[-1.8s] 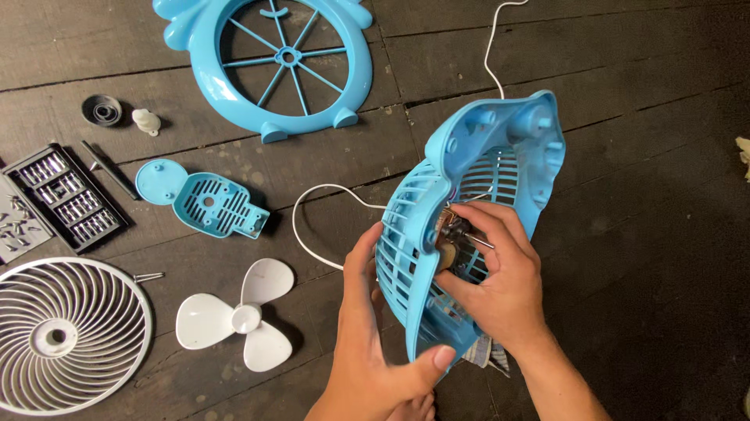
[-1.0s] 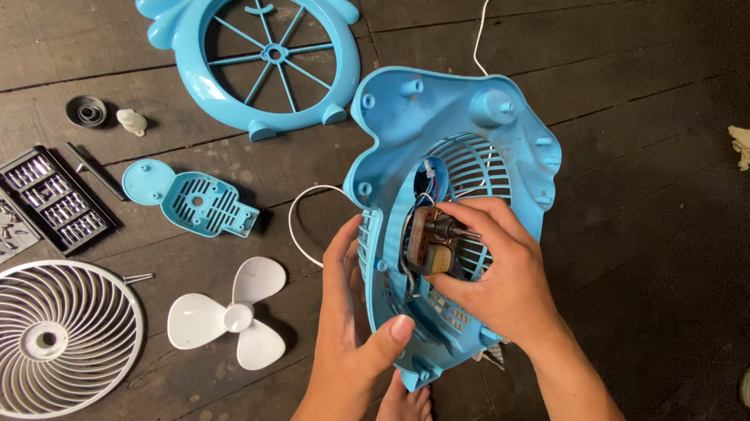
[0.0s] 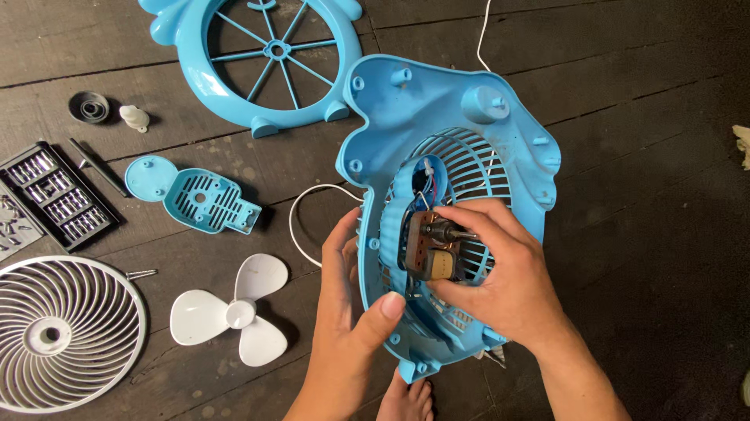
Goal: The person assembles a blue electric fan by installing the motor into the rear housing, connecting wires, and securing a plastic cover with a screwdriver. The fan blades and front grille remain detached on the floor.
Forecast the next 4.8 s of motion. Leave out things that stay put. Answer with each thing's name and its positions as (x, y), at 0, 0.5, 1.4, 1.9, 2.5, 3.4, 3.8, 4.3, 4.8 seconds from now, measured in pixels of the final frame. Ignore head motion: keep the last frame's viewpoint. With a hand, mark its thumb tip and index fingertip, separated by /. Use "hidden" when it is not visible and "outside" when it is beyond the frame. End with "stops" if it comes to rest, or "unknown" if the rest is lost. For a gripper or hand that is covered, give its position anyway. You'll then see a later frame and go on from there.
blue rear fan housing: (443, 214) (440, 214) (432, 218) (424, 222) (415, 223) (415, 226) (406, 225) (384, 217) (405, 212)
fan motor with yellow coil: (434, 246) (428, 247) (418, 248) (410, 251) (408, 248) (407, 250) (399, 247) (389, 240) (389, 240)
left hand: (396, 294)/(358, 213) (393, 296)/(356, 212) (372, 287)/(352, 216) (354, 281)/(349, 220) (313, 267)/(334, 217) (310, 262)/(334, 221) (305, 262)/(329, 221) (299, 264)/(320, 219) (294, 255)/(333, 216)
right hand: (432, 280)/(440, 209) (430, 280)/(433, 209) (422, 280)/(420, 210) (414, 279)/(414, 213) (411, 289)/(416, 215) (405, 288)/(417, 220) (399, 289)/(411, 216) (440, 242)/(447, 211) (567, 238)/(531, 212)

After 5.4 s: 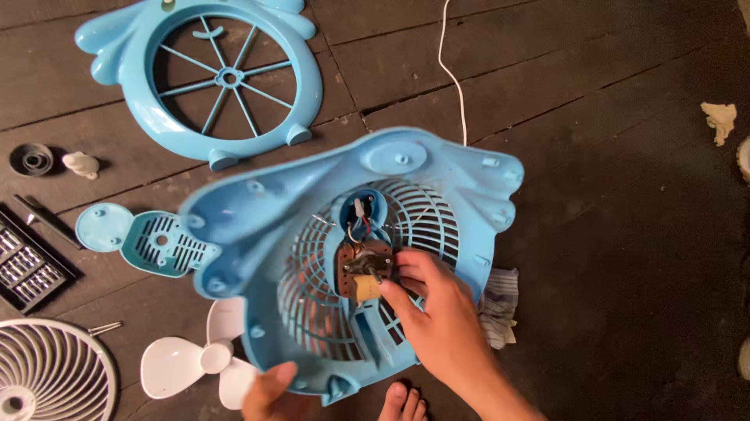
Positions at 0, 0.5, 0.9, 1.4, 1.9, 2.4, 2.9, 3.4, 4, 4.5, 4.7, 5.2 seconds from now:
blue rear fan housing: (357, 257) (345, 256) (343, 264) (350, 261) (350, 260) (347, 259) (348, 260) (351, 258) (351, 256) (349, 260) (349, 258) (358, 259)
fan motor with yellow coil: (364, 271) (360, 271) (358, 275) (360, 269) (360, 271) (361, 272) (363, 273) (364, 271) (367, 267) (388, 264) stops
left hand: (277, 362)/(285, 300) (347, 364)/(326, 301) (340, 342)/(345, 325) (343, 341)/(340, 336) (343, 341)/(343, 334) (342, 339)/(341, 332) (346, 341)/(348, 332) (347, 340)/(349, 335) (346, 336)/(344, 323) (349, 330)/(329, 301) (348, 333)/(319, 280) (375, 354)/(321, 278)
right hand: (385, 283)/(396, 252) (338, 286)/(367, 242) (338, 291)/(358, 250) (342, 288)/(360, 246) (343, 288)/(359, 247) (353, 298)/(361, 246) (355, 299)/(360, 246) (356, 299)/(359, 248) (356, 296)/(363, 245) (379, 291)/(387, 245) (384, 289)/(386, 247) (376, 287)/(383, 241)

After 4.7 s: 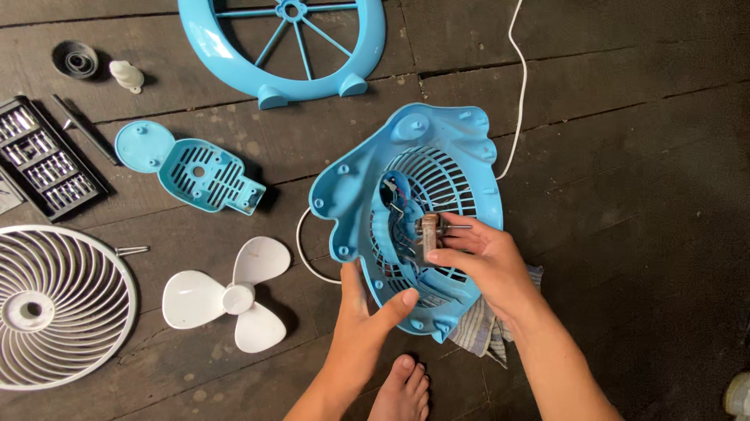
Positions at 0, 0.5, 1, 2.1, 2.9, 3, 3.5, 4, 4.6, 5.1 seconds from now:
fan motor with yellow coil: (431, 236) (428, 233) (420, 231) (426, 231) (432, 229) (423, 233) (416, 230) stops
left hand: (410, 294)/(375, 237) (440, 320)/(379, 234) (408, 306)/(377, 244) (411, 306)/(372, 234) (409, 304)/(369, 230) (410, 305)/(367, 230) (408, 307)/(370, 234) (406, 310)/(368, 234) (395, 313)/(363, 235) (393, 308)/(362, 234)
right hand: (434, 258)/(438, 217) (426, 255)/(437, 210) (413, 262)/(432, 205) (419, 257)/(435, 207) (419, 253)/(446, 203) (412, 259)/(437, 208) (406, 257)/(426, 205) stops

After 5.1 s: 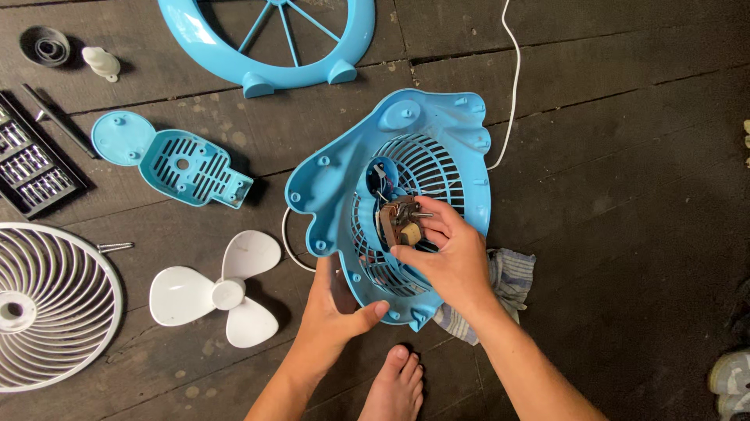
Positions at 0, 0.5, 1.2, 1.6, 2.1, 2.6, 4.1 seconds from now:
blue rear fan housing: (398, 207) (396, 207) (387, 206) (384, 206) (379, 205) (391, 206) (394, 213)
fan motor with yellow coil: (403, 223) (402, 222) (395, 227) (395, 225) (398, 226) (398, 226) (387, 229)
left hand: (386, 306)/(354, 229) (381, 304)/(355, 237) (351, 283)/(353, 248) (347, 285)/(348, 262) (327, 291)/(338, 251) (324, 286)/(323, 273) (332, 246)/(330, 232)
right hand: (395, 252)/(414, 198) (393, 247)/(418, 197) (388, 248)/(410, 202) (393, 253)/(414, 199) (558, 202)/(572, 172) (511, 236)/(540, 210) (415, 237)/(420, 240)

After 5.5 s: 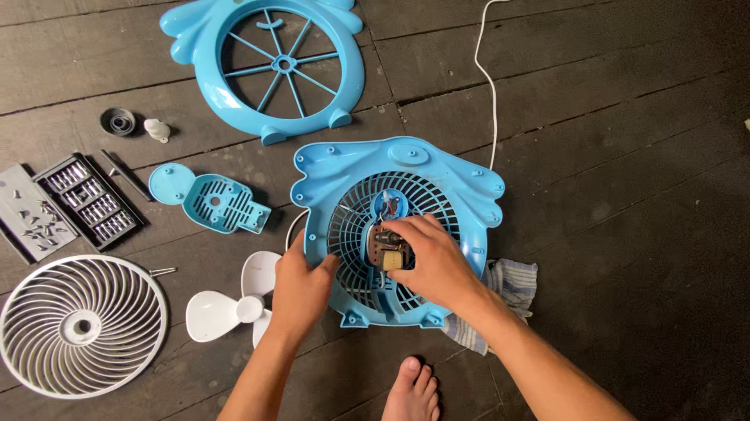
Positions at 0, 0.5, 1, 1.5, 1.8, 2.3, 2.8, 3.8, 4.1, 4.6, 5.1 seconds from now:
blue rear fan housing: (395, 232) (393, 229) (394, 234) (400, 237) (397, 237) (395, 241) (398, 238) (380, 219) (379, 219) (377, 223) (377, 228)
fan motor with yellow coil: (388, 248) (429, 228) (441, 230) (443, 238) (438, 238) (433, 234) (409, 255) (382, 243) stops
left hand: (333, 258)/(332, 239) (338, 254)/(331, 236) (337, 242)/(320, 216) (422, 303)/(419, 271) (425, 311)/(422, 281) (412, 314)/(398, 271) (434, 323)/(401, 284) (385, 308)/(377, 293) (383, 310)/(379, 293) (387, 312)/(383, 287) (396, 316)/(388, 283)
right hand: (392, 274)/(385, 223) (426, 256)/(432, 203) (456, 216)/(437, 216) (473, 223)/(434, 223) (468, 226)/(426, 225) (447, 235)/(427, 217) (410, 280)/(411, 219) (390, 261)/(382, 219) (391, 259)/(381, 218) (391, 258)/(386, 215) (391, 255)/(385, 212)

